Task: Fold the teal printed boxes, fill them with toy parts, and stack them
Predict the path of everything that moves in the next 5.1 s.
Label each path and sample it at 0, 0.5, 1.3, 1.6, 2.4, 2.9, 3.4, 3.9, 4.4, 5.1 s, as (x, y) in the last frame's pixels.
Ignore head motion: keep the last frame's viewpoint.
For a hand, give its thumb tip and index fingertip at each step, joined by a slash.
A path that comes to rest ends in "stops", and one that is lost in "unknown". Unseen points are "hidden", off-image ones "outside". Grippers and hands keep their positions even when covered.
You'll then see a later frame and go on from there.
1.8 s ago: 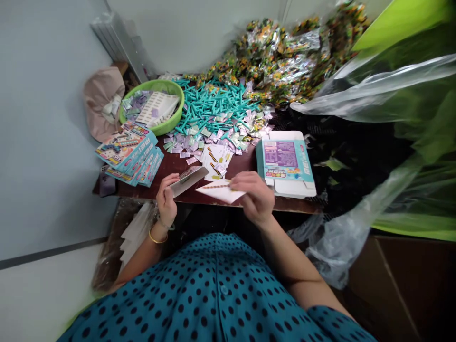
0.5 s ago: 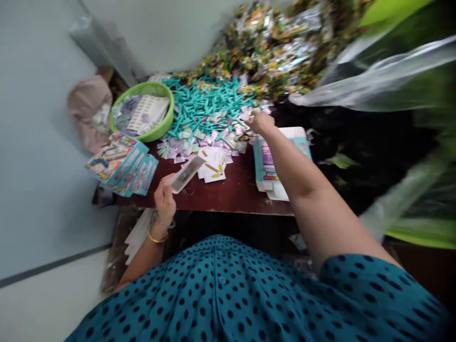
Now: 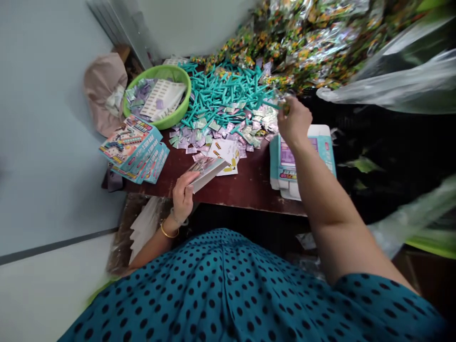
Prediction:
teal printed box: (206, 172) (189, 173) (185, 171) stops
clear bag of yellow and green bricks: (284, 103) (260, 134) (184, 176) (199, 197) (223, 213) (228, 197) (239, 190) (231, 205) (210, 187) (217, 185)
teal T-shaped plastic piece: hidden hidden hidden hidden hidden hidden hidden hidden (245, 146) (217, 172)
left hand: (190, 186)/(200, 174) (208, 205)/(206, 188) (179, 170)/(185, 169) (202, 194)/(199, 189) (230, 212)/(227, 212) (232, 197)/(230, 192) (247, 195)/(242, 184) (239, 204)/(237, 197) (207, 178)/(211, 176) (219, 183)/(218, 173)
right hand: (280, 107)/(281, 101) (268, 139)/(263, 127) (219, 179)/(217, 178) (243, 165)/(241, 158) (248, 133)/(247, 133) (243, 182)/(245, 174) (246, 190)/(246, 184) (247, 183)/(243, 177) (242, 160)/(242, 155) (226, 181)/(222, 175)

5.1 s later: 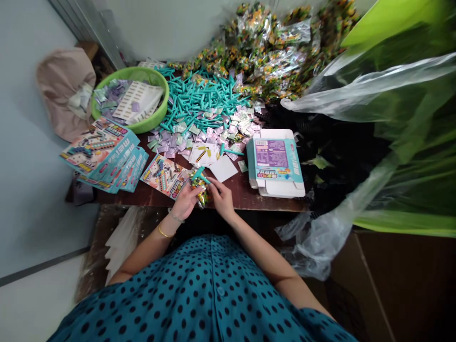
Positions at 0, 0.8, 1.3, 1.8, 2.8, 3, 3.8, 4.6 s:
white instruction sheet: (223, 168) (225, 166) (220, 167) (227, 182) (226, 173) stops
clear bag of yellow and green bricks: (200, 188) (202, 191) (199, 195) (201, 193) (201, 196) (194, 195) (188, 192) (179, 201)
teal T-shaped plastic piece: (200, 176) (192, 192) (189, 197) (193, 196) (197, 199) (192, 197) (184, 191) (175, 199)
left hand: (202, 186)/(201, 177) (197, 189)/(200, 184) (194, 193)/(196, 189) (197, 204)/(197, 198) (199, 194)/(200, 192) (196, 193)/(194, 192) (186, 188)/(188, 183) (177, 194)/(180, 189)
right hand: (210, 184)/(205, 178) (231, 174)/(227, 168) (230, 159)/(226, 159) (234, 177)/(228, 177) (213, 196)/(210, 189) (201, 206)/(201, 200) (207, 181)/(206, 182) (216, 130)/(214, 128)

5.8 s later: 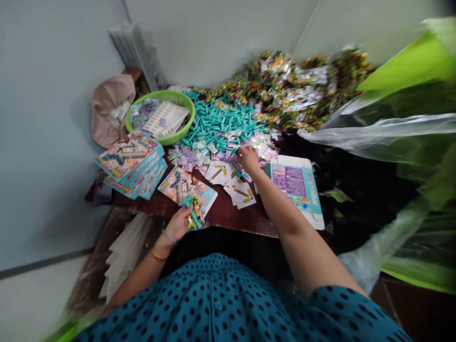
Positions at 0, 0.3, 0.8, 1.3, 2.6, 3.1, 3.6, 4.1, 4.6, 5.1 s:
clear bag of yellow and green bricks: (195, 212) (199, 210) (211, 211) (205, 212) hidden (245, 225) (228, 226) (242, 198) (233, 201) (234, 200)
teal T-shaped plastic piece: (192, 211) (196, 209) (205, 202) (202, 209) hidden (242, 216) (221, 219) (236, 191) (227, 201) (228, 202)
left hand: (195, 206)/(195, 201) (199, 203)/(197, 200) (211, 203)/(212, 201) (208, 205)/(207, 199) unknown
right hand: (239, 154)/(236, 153) (210, 195)/(211, 198) (215, 208)/(215, 207) (254, 166)/(252, 163) unknown

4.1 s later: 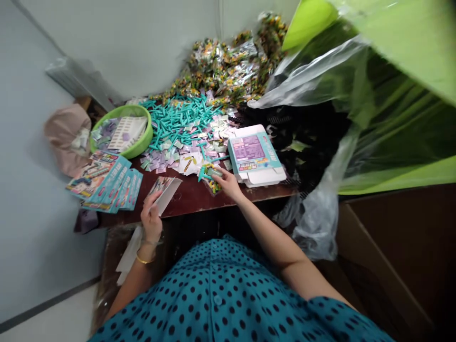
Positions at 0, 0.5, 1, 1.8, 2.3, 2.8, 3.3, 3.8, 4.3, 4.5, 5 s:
teal printed box: (163, 194) (161, 194) (160, 192) (160, 192) (160, 192) (160, 192) (161, 193) (169, 189) (165, 186) (163, 189) (173, 186)
clear bag of yellow and green bricks: (212, 180) (208, 186) (208, 184) (207, 185) (207, 185) (207, 188) (200, 200) (201, 209) (191, 196) (192, 191) (187, 192)
teal T-shaped plastic piece: (204, 176) (202, 187) (204, 188) (210, 199) (209, 191) (205, 193) (201, 197) (194, 196) (186, 194) (185, 193) (177, 195)
black plastic grid piece: hidden hidden hidden (204, 177) (206, 177) (206, 180) (197, 185) (203, 201) (193, 186) (192, 182) (182, 183)
left hand: (153, 205)/(160, 194) (148, 203)/(157, 191) (190, 211)/(179, 194) (201, 197)/(206, 194) (203, 193)/(207, 188) (201, 193)/(204, 190) (175, 199)/(175, 191) (193, 205)/(198, 197) (177, 200)/(179, 189) (174, 198)/(179, 191) (164, 185)/(173, 188)
right hand: (212, 178)/(211, 169) (208, 173)/(209, 172) (290, 161)/(295, 161) (213, 190)/(212, 179) (213, 186)/(211, 179) (207, 197)/(203, 186) (205, 199)/(199, 189) (203, 205)/(191, 202) (194, 191)/(184, 188) (193, 185)/(188, 183) (184, 183)/(182, 180)

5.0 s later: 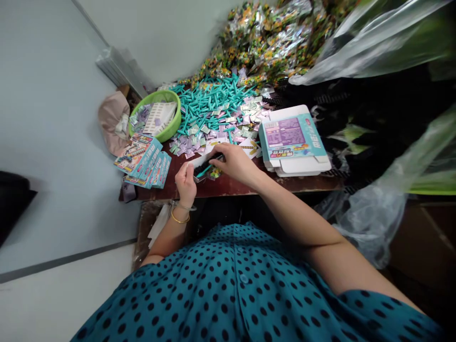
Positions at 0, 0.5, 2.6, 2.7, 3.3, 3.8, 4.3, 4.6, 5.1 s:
teal printed box: (200, 163) (203, 168) (212, 168) (211, 168) (212, 169) (212, 170) (212, 168) (212, 168) (136, 137)
clear bag of yellow and green bricks: (212, 172) (210, 151) (208, 171) (207, 171) hidden hidden hidden hidden hidden
black plastic grid piece: (208, 163) (200, 159) hidden hidden hidden hidden hidden hidden hidden
left hand: (192, 163)/(199, 168) (183, 154)/(190, 155) (197, 163)/(199, 158) (201, 164)/(201, 159) (208, 163)/(211, 158) (207, 177)/(209, 169) (210, 173)/(209, 164) (216, 175)/(208, 162) (142, 165)/(128, 153)
right hand: (210, 163)/(208, 160) (213, 154)/(212, 151) (227, 151)/(215, 149) (225, 152)/(213, 149) (213, 163)/(207, 158) (219, 168)/(211, 163) (215, 170)/(206, 169) (216, 169)/(208, 168) (262, 191)/(255, 179)

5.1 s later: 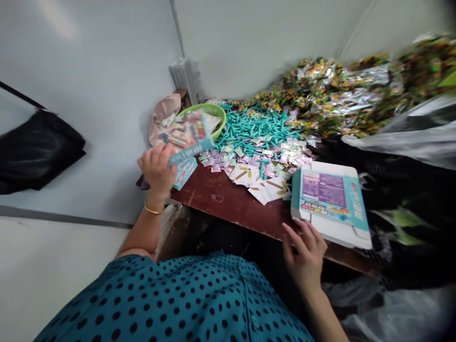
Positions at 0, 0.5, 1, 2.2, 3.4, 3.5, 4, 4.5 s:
teal printed box: (185, 137) (169, 143) stops
teal printed box: (329, 199) (329, 199) (333, 194) (334, 180) (250, 213) (244, 219) (244, 237) (248, 237)
left hand: (180, 162)/(173, 148) (208, 178)/(203, 164) (280, 232)/(285, 227) (314, 179)/(303, 168) (241, 198)/(237, 185) (239, 199)/(228, 179) (234, 206)/(238, 201) (243, 210)/(246, 208)
right hand: (286, 238)/(285, 223) (305, 213)/(314, 203) (298, 207)/(312, 199) (357, 195)/(389, 194) (259, 225)/(256, 218) (259, 228)/(258, 216) (267, 218)/(260, 218) (268, 212)/(264, 206)

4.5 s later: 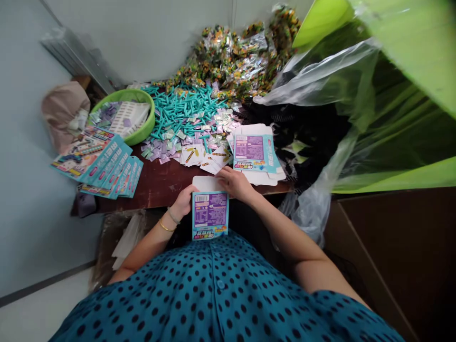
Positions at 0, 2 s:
teal printed box: (210, 212) (183, 178)
left hand: (198, 191)/(201, 189) (149, 168)/(155, 164)
right hand: (218, 184)/(213, 180) (193, 200)/(190, 180)

